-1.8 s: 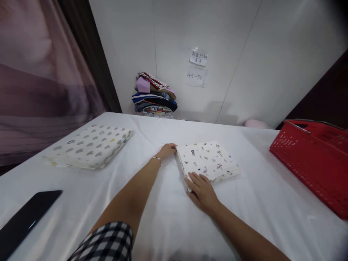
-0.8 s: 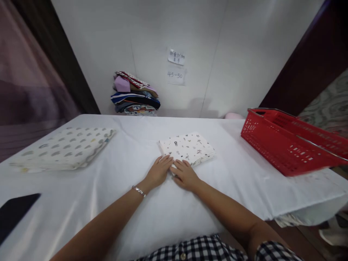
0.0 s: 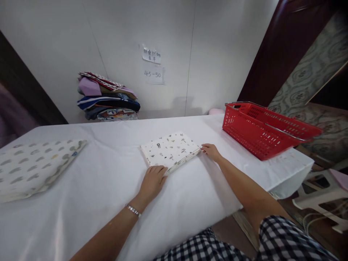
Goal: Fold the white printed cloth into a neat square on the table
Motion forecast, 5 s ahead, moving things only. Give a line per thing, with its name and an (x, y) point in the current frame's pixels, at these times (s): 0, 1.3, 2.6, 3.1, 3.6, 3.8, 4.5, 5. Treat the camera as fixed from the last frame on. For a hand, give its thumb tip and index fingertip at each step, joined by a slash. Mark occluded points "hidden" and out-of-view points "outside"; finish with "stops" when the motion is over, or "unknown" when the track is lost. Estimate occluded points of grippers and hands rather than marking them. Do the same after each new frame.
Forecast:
white cloth with small plant and rainbow prints: (171, 152) (170, 150) (172, 151) (172, 152) (171, 152) (171, 153) (177, 160) (176, 159)
left hand: (165, 175)/(169, 169) (168, 172)/(170, 168) (169, 171)/(171, 170) (167, 173)/(170, 170) (168, 173)/(170, 171) (169, 174)/(170, 171) (148, 170)/(150, 164) (148, 171)/(147, 165)
right hand: (202, 147)/(200, 147) (198, 147)/(197, 145) (186, 159)/(182, 155) (180, 153)/(177, 151) (181, 144)/(179, 141) (185, 144)/(185, 141) (196, 158)/(197, 155) (162, 159)/(160, 150)

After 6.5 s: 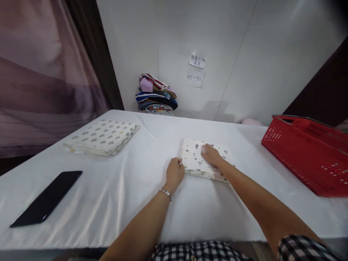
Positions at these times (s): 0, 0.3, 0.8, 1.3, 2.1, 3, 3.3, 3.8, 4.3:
white cloth with small plant and rainbow prints: (206, 159) (205, 159) (208, 159) (209, 158) (218, 157) (202, 180) (203, 179) stops
left hand: (180, 165)/(181, 163) (181, 164)/(181, 159) (189, 173)/(195, 167) (184, 170)/(194, 166) (189, 159)/(197, 148) (186, 151)/(183, 148) (185, 149)/(184, 145) (186, 157)/(186, 153) (181, 152)/(179, 152)
right hand: (202, 153)/(202, 146) (227, 170)/(227, 161) (234, 182)/(225, 173) (235, 178)/(224, 169) (253, 162)/(237, 152) (221, 154)/(219, 154) (221, 155)/(217, 151) (210, 168)/(206, 157) (210, 169)/(207, 158)

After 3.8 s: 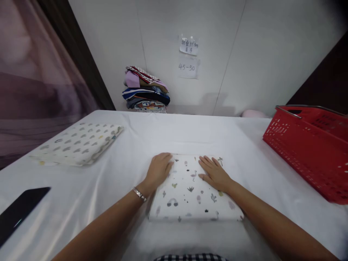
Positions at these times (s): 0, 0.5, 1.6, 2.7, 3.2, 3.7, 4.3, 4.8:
left hand: (172, 163)/(174, 158) (168, 158)/(165, 157) (166, 148)/(166, 152) (158, 206)/(154, 195) (156, 206)/(154, 204) (171, 205)/(171, 191) (171, 206)/(171, 191) (182, 170)/(178, 158)
right hand: (201, 175)/(198, 161) (201, 176)/(198, 162) (166, 174)/(166, 159) (163, 168)/(166, 155) (163, 168)/(167, 155) (160, 167)/(165, 152) (161, 168)/(165, 155) (198, 166)/(201, 154)

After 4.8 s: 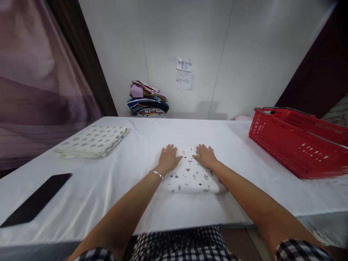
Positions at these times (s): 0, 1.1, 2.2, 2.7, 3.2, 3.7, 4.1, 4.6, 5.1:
white cloth with small plant and rainbow prints: (192, 170) (191, 168) (183, 151) (190, 155) (199, 160) stops
left hand: (181, 157)/(177, 150) (170, 158)/(164, 158) unknown
right hand: (193, 155)/(197, 147) (216, 165)/(221, 159) (203, 146)/(209, 141) (214, 150)/(219, 143) (200, 169)/(197, 162) (192, 182)/(191, 176) (193, 180)/(191, 180) stops

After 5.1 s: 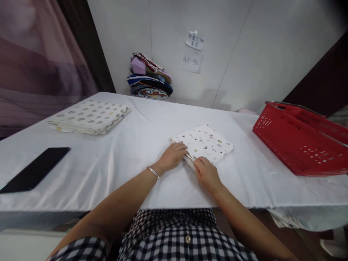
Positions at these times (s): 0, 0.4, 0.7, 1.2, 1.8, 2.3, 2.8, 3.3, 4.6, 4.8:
white cloth with small plant and rainbow prints: (203, 146) (202, 145) (203, 145) (202, 145) (202, 146) (202, 146) (203, 145) (204, 147) (198, 153) (198, 153)
left hand: (183, 154)/(188, 153) (184, 156)/(187, 157) (184, 156)/(188, 157) (183, 155)/(187, 157) (184, 155)/(186, 157) (180, 154)/(186, 153) (182, 152)/(185, 153) (177, 148)/(180, 147) (178, 141)/(175, 135) (178, 142)/(174, 135)
right hand: (198, 166)/(193, 166) (194, 167)/(193, 166) (195, 166)/(192, 166) (194, 167)/(192, 163) (195, 166)/(192, 165) (194, 170)/(191, 164) (195, 169)/(191, 165) (195, 172)/(190, 165) (204, 129)/(206, 127) (203, 127)/(204, 128)

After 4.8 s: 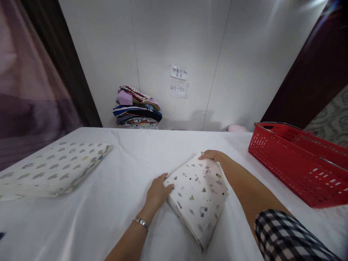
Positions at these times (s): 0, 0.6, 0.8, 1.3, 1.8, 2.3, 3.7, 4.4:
white cloth with small plant and rainbow prints: (198, 196) (203, 194) (198, 181) (178, 182) stops
left hand: (171, 185)/(167, 174) (171, 192)/(175, 180) (164, 176)/(166, 170) (144, 209)/(155, 199) (155, 213)/(155, 204) (171, 204)/(174, 201) stops
right hand: (199, 160)/(200, 159) (216, 157)/(206, 141) (220, 147)/(212, 129) (215, 191)/(206, 186) (217, 202)/(210, 193) (207, 197)/(202, 198) (210, 200)/(204, 199) (216, 200)/(211, 194)

